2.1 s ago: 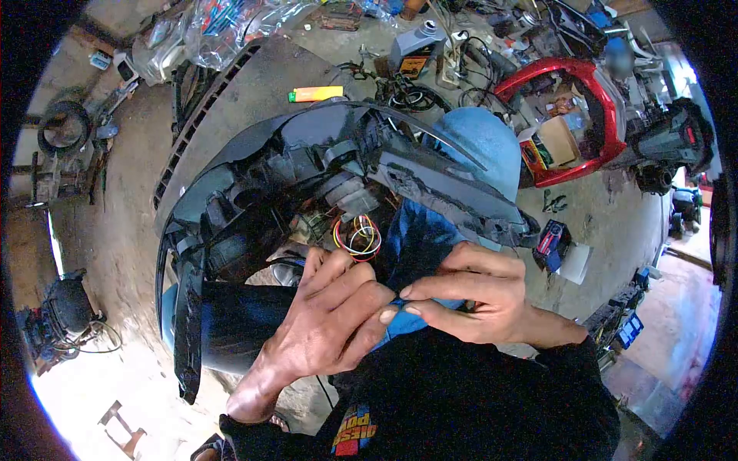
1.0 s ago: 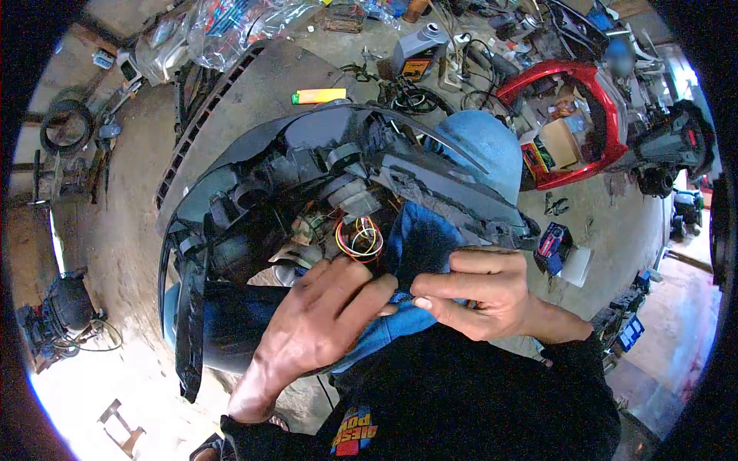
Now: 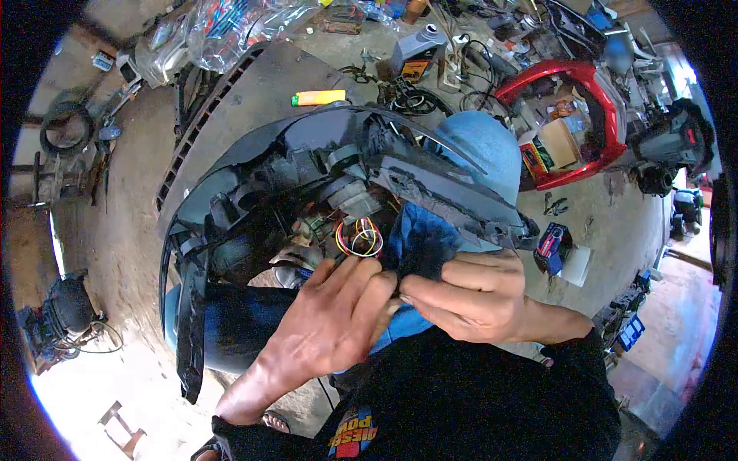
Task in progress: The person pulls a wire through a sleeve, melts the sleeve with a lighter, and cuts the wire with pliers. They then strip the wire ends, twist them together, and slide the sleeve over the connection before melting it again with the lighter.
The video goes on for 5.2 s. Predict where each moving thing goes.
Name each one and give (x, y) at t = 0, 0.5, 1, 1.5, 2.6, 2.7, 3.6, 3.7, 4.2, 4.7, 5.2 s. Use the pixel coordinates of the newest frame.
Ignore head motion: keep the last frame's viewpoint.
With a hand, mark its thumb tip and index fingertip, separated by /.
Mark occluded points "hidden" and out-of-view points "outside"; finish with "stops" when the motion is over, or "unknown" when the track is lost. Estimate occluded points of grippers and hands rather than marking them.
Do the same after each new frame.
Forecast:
orange-handled scissors: hidden hidden hidden hidden (393, 319) (392, 317) (399, 306) (400, 306) (394, 305) (386, 303) (404, 302)
blue braided sleeved cable: (398, 295) (397, 295) (430, 277) (460, 260) (409, 270) (409, 269) (426, 253) (426, 253) (425, 253) (419, 255) (348, 274)
left hand: (391, 304)/(388, 277) (386, 309)/(382, 293) (385, 290)/(370, 285) (384, 285)/(371, 280) (351, 287)/(354, 295) (349, 286)/(352, 293) (357, 275)/(371, 268) (357, 273)/(372, 267) (351, 274)/(366, 262) (342, 275)/(364, 262) (343, 276)/(358, 278)
right hand: (415, 293)/(408, 282) (426, 298)/(415, 285) (481, 305)/(485, 283) (474, 297)/(466, 297) (362, 351)/(400, 304) (356, 348)/(400, 295) (366, 342)/(407, 298) (366, 340)/(408, 299) (365, 335)/(405, 302) (355, 331)/(391, 291) (375, 328)/(413, 302)

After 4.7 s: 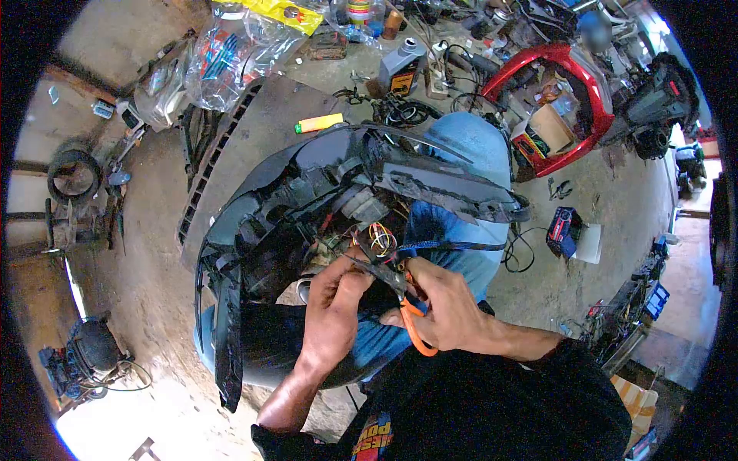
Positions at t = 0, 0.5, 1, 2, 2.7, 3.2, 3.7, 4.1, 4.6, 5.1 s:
orange-handled scissors: (405, 295) (421, 293) (508, 295) hidden hidden (497, 305) (497, 305) (497, 305) hidden hidden
blue braided sleeved cable: (427, 245) (366, 270) (355, 282) (388, 275) (424, 285) (435, 295) (435, 300) (430, 298) (437, 292) (436, 278)
left hand: (361, 272)/(379, 259) (362, 272)/(376, 274) (347, 281)/(358, 291) (387, 284)/(388, 274) (417, 296)/(394, 289) (427, 308)/(411, 296) (421, 309)/(399, 304) (417, 306)/(407, 295) (421, 305)/(419, 283) (423, 286)/(413, 270)
right hand: (380, 325)/(408, 285) (398, 322)/(430, 293) (505, 290)/(510, 295) (410, 281)/(405, 260) (451, 281)/(453, 272) (438, 298)/(450, 295) (457, 286)/(465, 284) (495, 276)/(489, 264) (449, 300)/(446, 277) (450, 280)/(454, 273)

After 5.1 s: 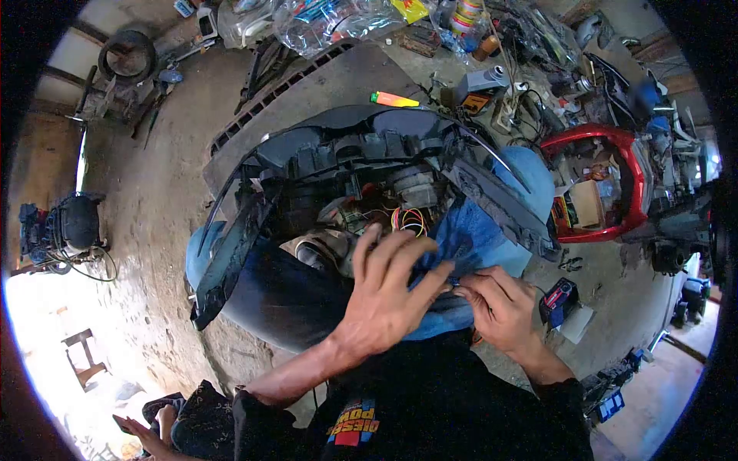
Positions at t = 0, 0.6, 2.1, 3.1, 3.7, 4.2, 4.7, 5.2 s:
blue braided sleeved cable: (450, 282) (386, 280) (392, 299) (363, 264) (377, 259) (374, 256) (373, 254) (379, 252)
left hand: (435, 285)/(435, 265) (359, 265)/(384, 264) (412, 327)/(431, 330) (417, 318)/(442, 298) (439, 310)/(443, 296) (438, 304)/(441, 294) (447, 302)/(444, 293) (452, 297)/(452, 284)
right hand: (460, 290)/(467, 285) (432, 327)/(439, 323) (434, 336)/(440, 332) (456, 311)/(458, 304) (462, 303)/(457, 295) (436, 322)/(452, 277) (454, 310)/(464, 287) (467, 294)/(469, 280)

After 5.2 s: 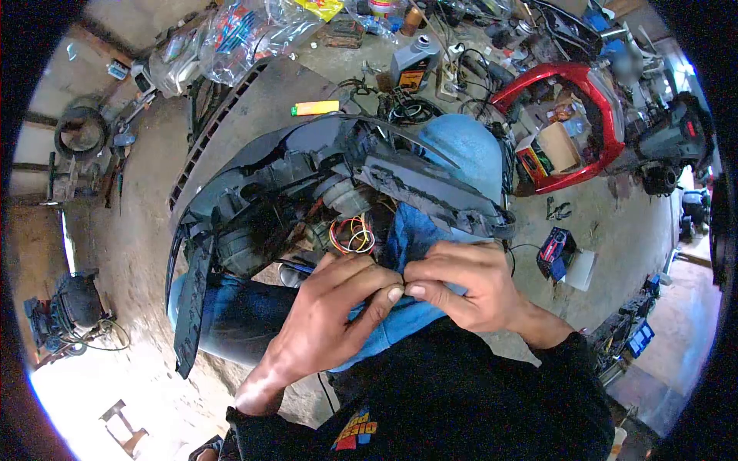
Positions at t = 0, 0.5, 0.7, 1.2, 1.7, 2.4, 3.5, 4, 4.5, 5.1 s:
blue braided sleeved cable: (309, 270) (316, 276) (321, 277) (376, 292) (320, 276) (308, 272) (403, 297) (394, 314) (335, 264) (335, 264)
red, yellow and white wire bundle: (352, 235) (352, 235) (352, 235) (352, 235) (352, 235) (352, 235) (352, 235) (352, 235) (352, 256) (383, 271)
left hand: (397, 297)/(394, 283) (382, 313)/(400, 285) (389, 310)/(393, 290) (370, 317)/(375, 296) (379, 315)/(398, 287) (396, 299)/(402, 280) (396, 299)/(399, 289) (388, 315)/(391, 301) (284, 352)/(273, 328) (348, 282)/(360, 247)
right hand: (414, 290)/(411, 275) (412, 288)/(422, 310) (408, 295)/(417, 308) (409, 302)/(414, 302) (416, 303)/(415, 290) (425, 290)/(418, 282) (428, 299)/(422, 273) (430, 266)/(421, 243) (368, 274)/(369, 261) (412, 295)/(404, 303)

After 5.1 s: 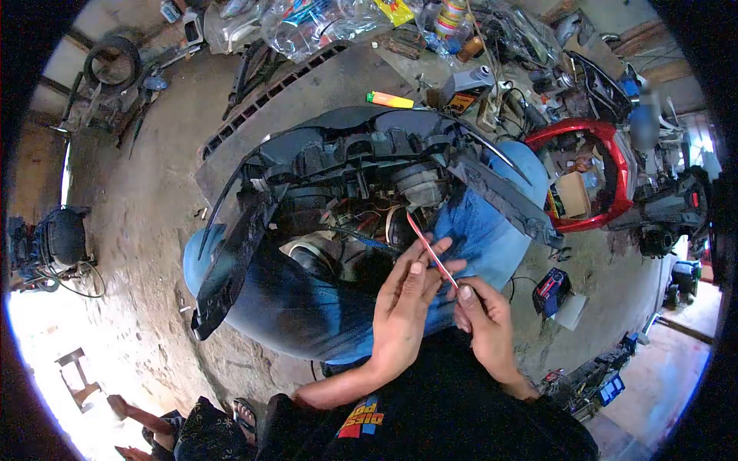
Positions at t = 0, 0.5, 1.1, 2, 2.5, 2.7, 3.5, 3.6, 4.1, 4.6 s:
red, yellow and white wire bundle: (438, 263) (438, 268) (420, 276) (424, 278) (429, 269) (440, 278) (428, 267) (425, 265) (444, 273) (424, 279)
left hand: (416, 264)/(423, 236) (437, 278)/(458, 272) (437, 334)/(441, 343) (426, 301)/(418, 301) (438, 321)/(437, 316) (415, 274)/(422, 266) (429, 287)/(418, 288) (425, 293)/(417, 294) (430, 263)/(439, 262) (430, 288)/(426, 292)
right hand: (460, 289)/(449, 297) (472, 303)/(460, 303) (437, 304)/(434, 295) (453, 305)/(454, 283) (442, 291)/(437, 287) (456, 286)/(444, 308) (448, 277)/(452, 259) (434, 275)/(437, 265) (459, 275)/(449, 293) (470, 292)/(451, 300)

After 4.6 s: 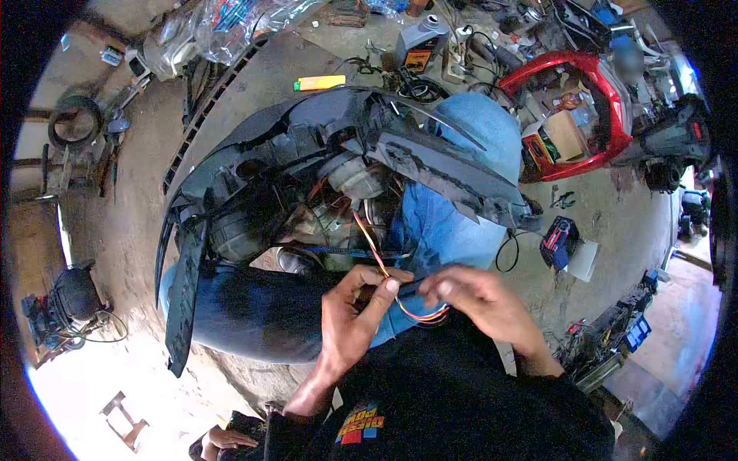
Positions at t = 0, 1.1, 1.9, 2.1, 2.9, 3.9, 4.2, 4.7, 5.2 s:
red, yellow and white wire bundle: (385, 275) (392, 248) (388, 248) (386, 246) (413, 245) (430, 247) (436, 245) (422, 246) (400, 245)
left hand: (393, 284)/(392, 288) (430, 317)/(448, 295) (457, 294)/(453, 285) (447, 302)/(453, 288) (456, 306)/(462, 296) (459, 301)/(460, 290) (466, 300)/(468, 291) (445, 311)/(466, 293) (462, 305)/(477, 283)
right hand: (442, 282)/(425, 291) (460, 295)/(463, 317) (464, 300)/(474, 289) (467, 304)/(470, 297) (464, 319)/(475, 293) (469, 313)/(479, 294) (471, 317)/(478, 298) (476, 287)/(468, 310) (480, 295)/(490, 281)

